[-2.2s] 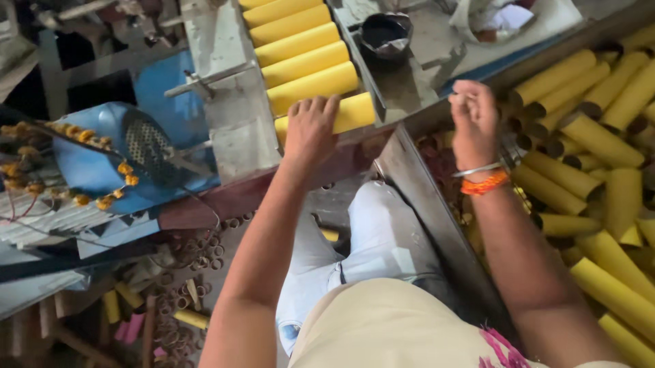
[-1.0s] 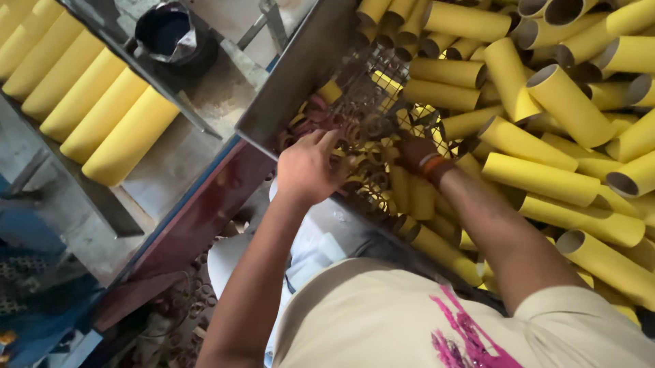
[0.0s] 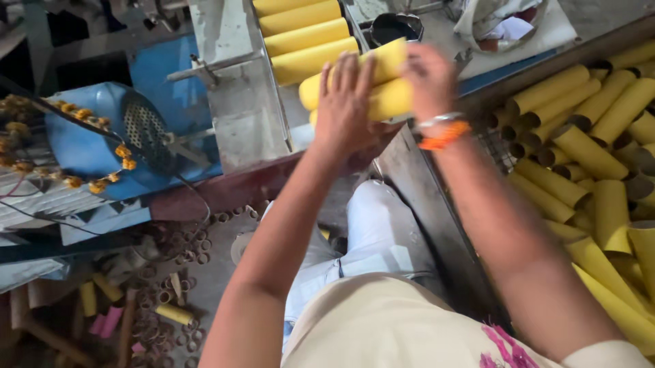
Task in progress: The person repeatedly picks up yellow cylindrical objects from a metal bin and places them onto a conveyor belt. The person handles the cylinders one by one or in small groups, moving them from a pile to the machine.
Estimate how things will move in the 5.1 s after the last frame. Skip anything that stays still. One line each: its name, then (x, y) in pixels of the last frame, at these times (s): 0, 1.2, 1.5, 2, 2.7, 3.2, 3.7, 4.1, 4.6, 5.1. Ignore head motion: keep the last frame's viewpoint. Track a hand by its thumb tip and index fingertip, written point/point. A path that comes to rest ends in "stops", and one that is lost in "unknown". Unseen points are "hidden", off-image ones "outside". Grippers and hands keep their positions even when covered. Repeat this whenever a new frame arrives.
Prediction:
pair of yellow cardboard tubes: (358, 87) (320, 73) (320, 73) (320, 73) (320, 73) (320, 73) (320, 73) (320, 73) (320, 73) hidden
pair of yellow cardboard tubes: hidden (532, 191) (512, 186) (527, 116) (388, 96) (329, 102) (316, 69) stops
pair of yellow cardboard tubes: hidden hidden hidden hidden hidden hidden hidden hidden (489, 170) (495, 182)
left hand: (392, 126)/(370, 52) (482, 181)/(483, 151) (479, 180)/(481, 151) (452, 162)/(453, 150) (412, 145)/(393, 81) (349, 139)/(329, 80) (483, 169)/(489, 131) (476, 169)/(475, 147) (478, 164)/(475, 148) (479, 167)/(481, 142)
right hand: (401, 65)/(402, 48) (552, 202)/(570, 197) (531, 199)/(538, 190) (586, 124)/(617, 101) (440, 80)/(446, 54) (429, 109)/(432, 97) (471, 206)/(487, 190) (468, 186)/(488, 165) (476, 194)/(474, 193) (532, 188)/(529, 179)

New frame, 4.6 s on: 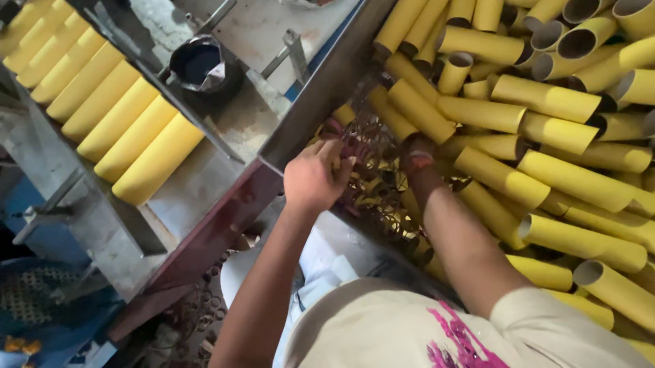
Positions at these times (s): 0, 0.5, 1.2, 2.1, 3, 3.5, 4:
pair of yellow cardboard tubes: (407, 112) (396, 147) (180, 166) (152, 159) stops
pair of yellow cardboard tubes: hidden hidden hidden hidden (427, 137) (346, 124) (198, 166)
left hand: (350, 161)/(341, 145) (349, 169)/(338, 142) (239, 196)/(145, 148) (363, 171)/(347, 126) (355, 161)/(345, 151) outside outside
right hand: (407, 142)/(406, 141) (432, 136)/(425, 129) (216, 131)/(196, 129) (403, 128)/(412, 112) (435, 112)/(428, 106) (407, 76)/(409, 44) (200, 122)/(186, 105)

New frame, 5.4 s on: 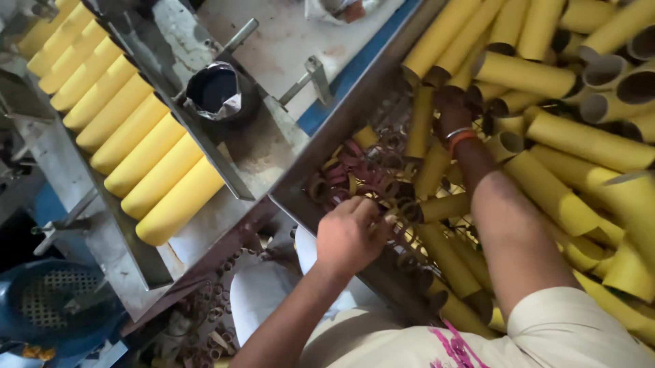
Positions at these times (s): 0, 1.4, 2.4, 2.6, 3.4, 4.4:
pair of yellow cardboard tubes: (430, 141) (242, 228) (151, 214) stops
pair of yellow cardboard tubes: hidden hidden (525, 190) (545, 166) (481, 161) (158, 275)
left hand: (390, 217)/(371, 217) (282, 271)/(188, 232) (361, 237)/(341, 192) (366, 224)/(349, 192) (352, 210)/(348, 206) (247, 257)/(151, 233)
right hand: (434, 121)/(433, 90) (314, 154)/(308, 118) (423, 181)/(428, 166) (451, 151)/(483, 125) (509, 144)/(531, 123) (230, 171)/(214, 146)

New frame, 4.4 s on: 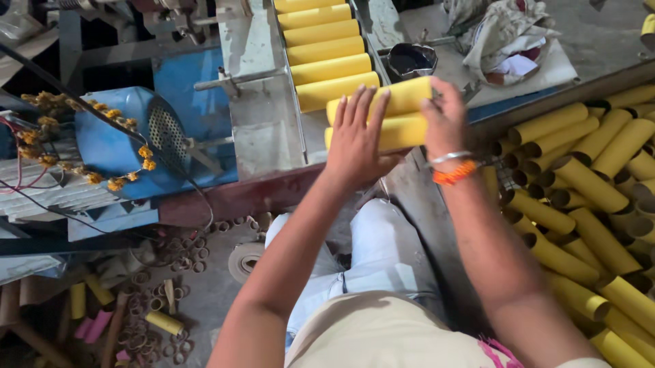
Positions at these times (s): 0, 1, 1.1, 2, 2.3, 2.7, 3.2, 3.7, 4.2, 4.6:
pair of yellow cardboard tubes: (381, 117) (339, 86) (339, 86) (339, 86) (339, 86) (339, 86) (339, 86) (339, 86) (339, 86) hidden
pair of yellow cardboard tubes: hidden (523, 203) (517, 203) (565, 160) (484, 129) (422, 117) (346, 120) (336, 89) stops
left hand: (402, 160)/(383, 93) (497, 197)/(496, 174) (494, 194)/(491, 173) (475, 176)/(472, 159) (396, 161)/(391, 148) (338, 129)/(318, 109) (357, 158)/(345, 96) (470, 185)/(475, 136) (478, 193)/(477, 167) (485, 185)/(478, 168)
right hand: (422, 101)/(428, 78) (499, 210)/(497, 203) (495, 208)/(496, 208) (617, 171)/(639, 160) (539, 131)/(558, 116) (472, 105)/(481, 90) (417, 107)/(414, 101) (467, 223)/(472, 206) (498, 197)/(503, 180) (492, 183)/(487, 171)

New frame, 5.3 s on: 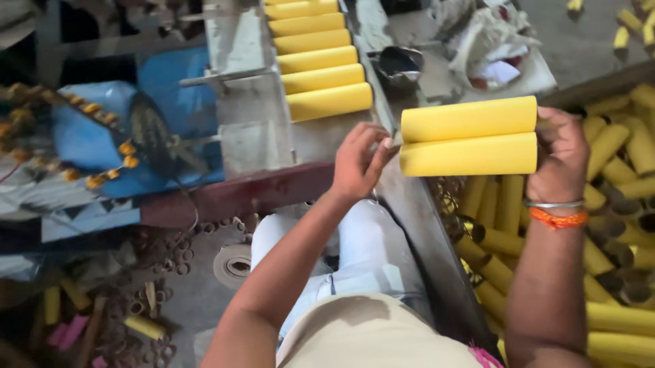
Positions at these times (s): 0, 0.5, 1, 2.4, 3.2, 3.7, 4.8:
pair of yellow cardboard tubes: (469, 136) (372, 115) (333, 121) (317, 82) stops
pair of yellow cardboard tubes: hidden hidden hidden (463, 205) (474, 113) (327, 130) (313, 83)
left hand: (387, 141)/(385, 137) (346, 131)/(317, 80) (338, 158)/(330, 100) (473, 197)/(472, 182) (424, 163)/(402, 105) (335, 165)/(322, 106) (460, 203)/(456, 180)
right hand: (524, 134)/(541, 115) (415, 101)/(414, 82) (435, 145)/(433, 139) (475, 205)/(473, 205) (536, 108)/(554, 80) (378, 113)/(380, 110) (438, 249)/(441, 230)

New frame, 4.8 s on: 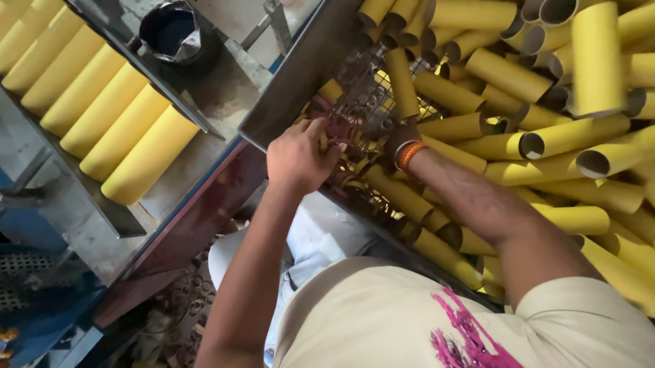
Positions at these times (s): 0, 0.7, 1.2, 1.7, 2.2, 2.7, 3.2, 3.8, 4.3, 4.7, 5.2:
pair of yellow cardboard tubes: (420, 112) (311, 104) (218, 127) (164, 163) (115, 145) stops
pair of yellow cardboard tubes: hidden hidden hidden hidden (375, 117) (375, 117) (360, 113) (382, 125) (243, 115) (158, 152) (137, 159)
left hand: (342, 147)/(326, 124) (200, 193)/(203, 188) (95, 199)/(88, 186) (205, 201)/(117, 150) (207, 166)/(152, 130) (345, 148)/(330, 114) (337, 148)/(321, 119) (322, 143)/(317, 135) (142, 208)/(143, 209) (168, 193)/(79, 156) (186, 167)/(135, 133)
right hand: (386, 164)/(381, 141) (365, 85)/(364, 71) (250, 104)/(232, 92) (193, 131)/(168, 128) (393, 99)/(392, 87) (436, 111)/(459, 97) (358, 124)/(344, 108) (412, 98)/(408, 87) (281, 76)/(273, 47) (149, 121)/(138, 109) (404, 101)/(402, 97)

